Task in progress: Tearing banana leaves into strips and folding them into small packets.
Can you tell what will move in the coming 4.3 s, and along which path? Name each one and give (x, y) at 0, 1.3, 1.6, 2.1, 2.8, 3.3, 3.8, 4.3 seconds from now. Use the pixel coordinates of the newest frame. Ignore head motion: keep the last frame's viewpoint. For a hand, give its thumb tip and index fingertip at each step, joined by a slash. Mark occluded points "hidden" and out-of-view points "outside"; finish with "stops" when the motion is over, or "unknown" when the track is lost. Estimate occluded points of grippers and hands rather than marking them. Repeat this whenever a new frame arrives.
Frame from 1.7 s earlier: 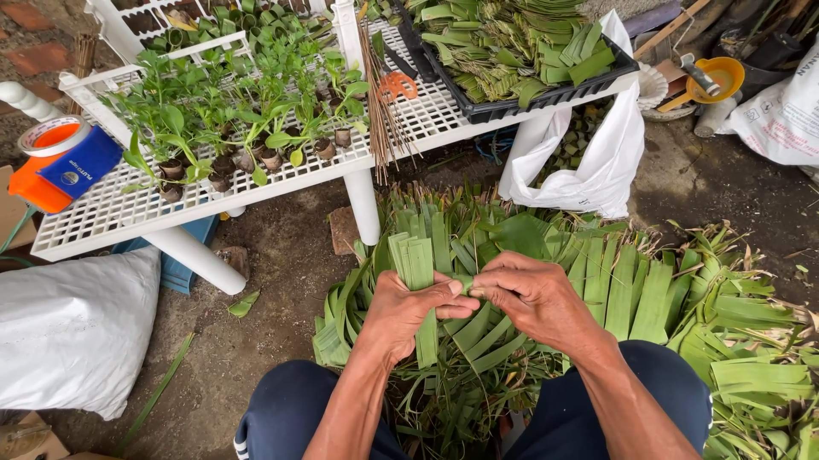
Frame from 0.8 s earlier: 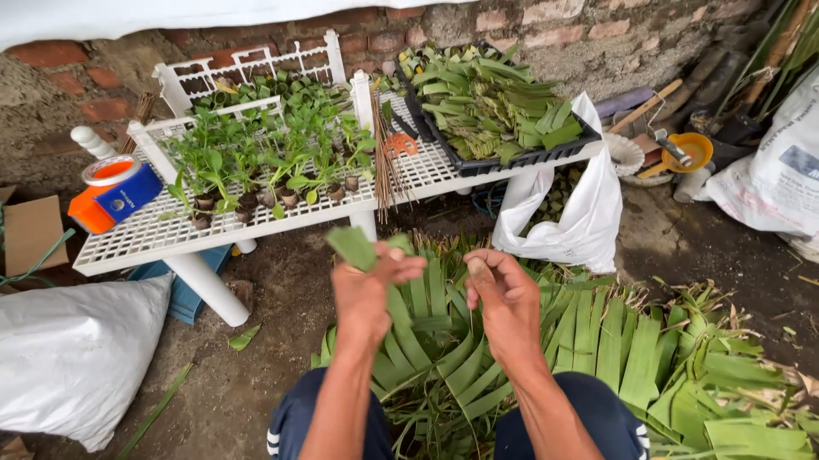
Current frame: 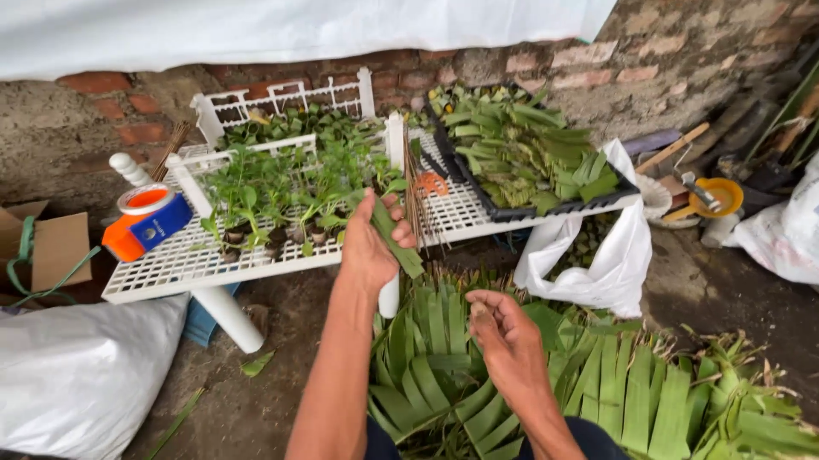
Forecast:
bundle of banana leaf strips: (389, 234) (422, 262) (421, 274) (436, 282) (423, 279) (426, 300) (446, 297) (468, 310)
left hand: (364, 190)/(388, 197) (392, 224)/(420, 214) (407, 234)/(428, 241) (441, 287)/(465, 306) (426, 269)/(436, 253) (443, 303)/(445, 281) (467, 315)/(465, 304) (482, 305)/(500, 323)
right hand: (476, 312)/(467, 297) outside (472, 376)/(474, 363) unknown

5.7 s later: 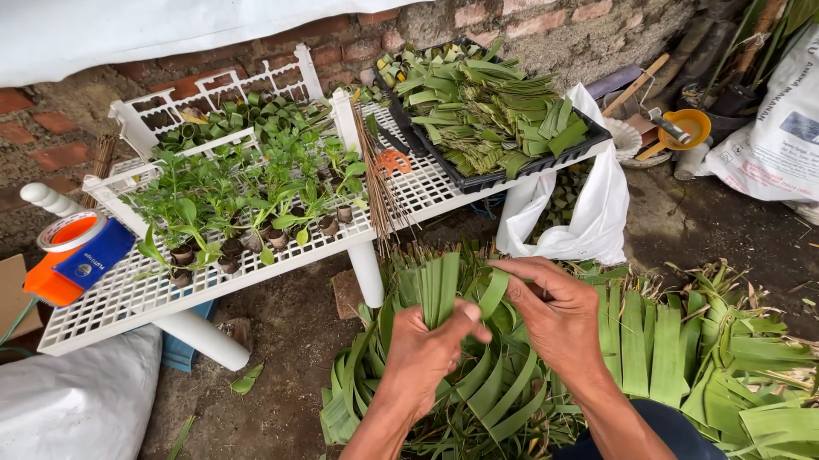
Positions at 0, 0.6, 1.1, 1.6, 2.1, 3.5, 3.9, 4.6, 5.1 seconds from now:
bundle of banana leaf strips: (436, 300) (438, 301) (442, 289) (447, 295) (415, 282) (461, 303) (447, 298) (463, 294) (412, 276)
single banana leaf strip: (493, 293) (474, 305) (485, 305) (485, 307) (463, 292) (478, 310) (470, 309) (477, 312) (451, 295)
left hand: (478, 315)/(478, 315) (463, 315)/(471, 301) (482, 305)/(480, 301) (486, 320)/(476, 319) (459, 296)/(454, 285) (465, 315)/(473, 297) (466, 304)/(462, 330) (467, 308)/(459, 331) (440, 299)/(446, 297)
right hand: (505, 287)/(496, 260) (485, 318)/(477, 293) (496, 316)/(487, 296) (492, 315)/(489, 294) (508, 316)/(478, 279) (487, 321)/(476, 303) (486, 324)/(474, 308) (491, 330)/(479, 311) (473, 315)/(453, 303)

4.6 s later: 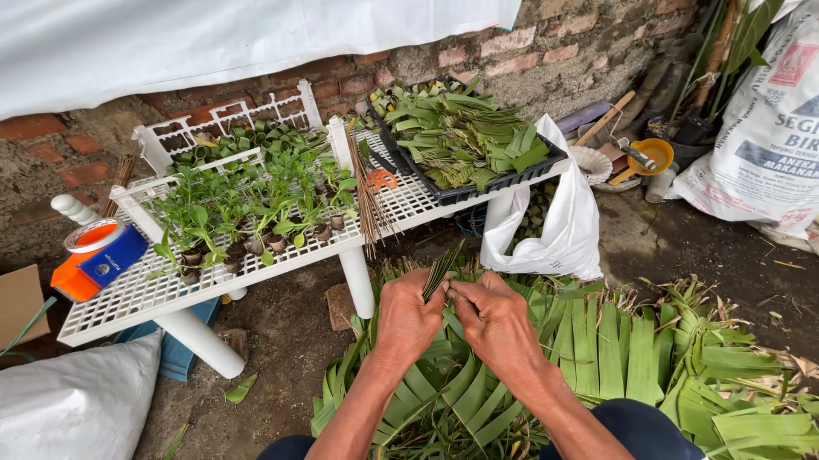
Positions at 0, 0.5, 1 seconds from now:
bundle of banana leaf strips: (436, 275) (393, 260) (435, 262)
single banana leaf strip: (448, 289) (425, 275) (449, 268)
left hand: (440, 287)/(433, 306) (417, 279)/(422, 278) (439, 264)/(446, 268)
right hand: (459, 303)/(449, 287) (443, 290)/(426, 279) (457, 278)/(443, 272)

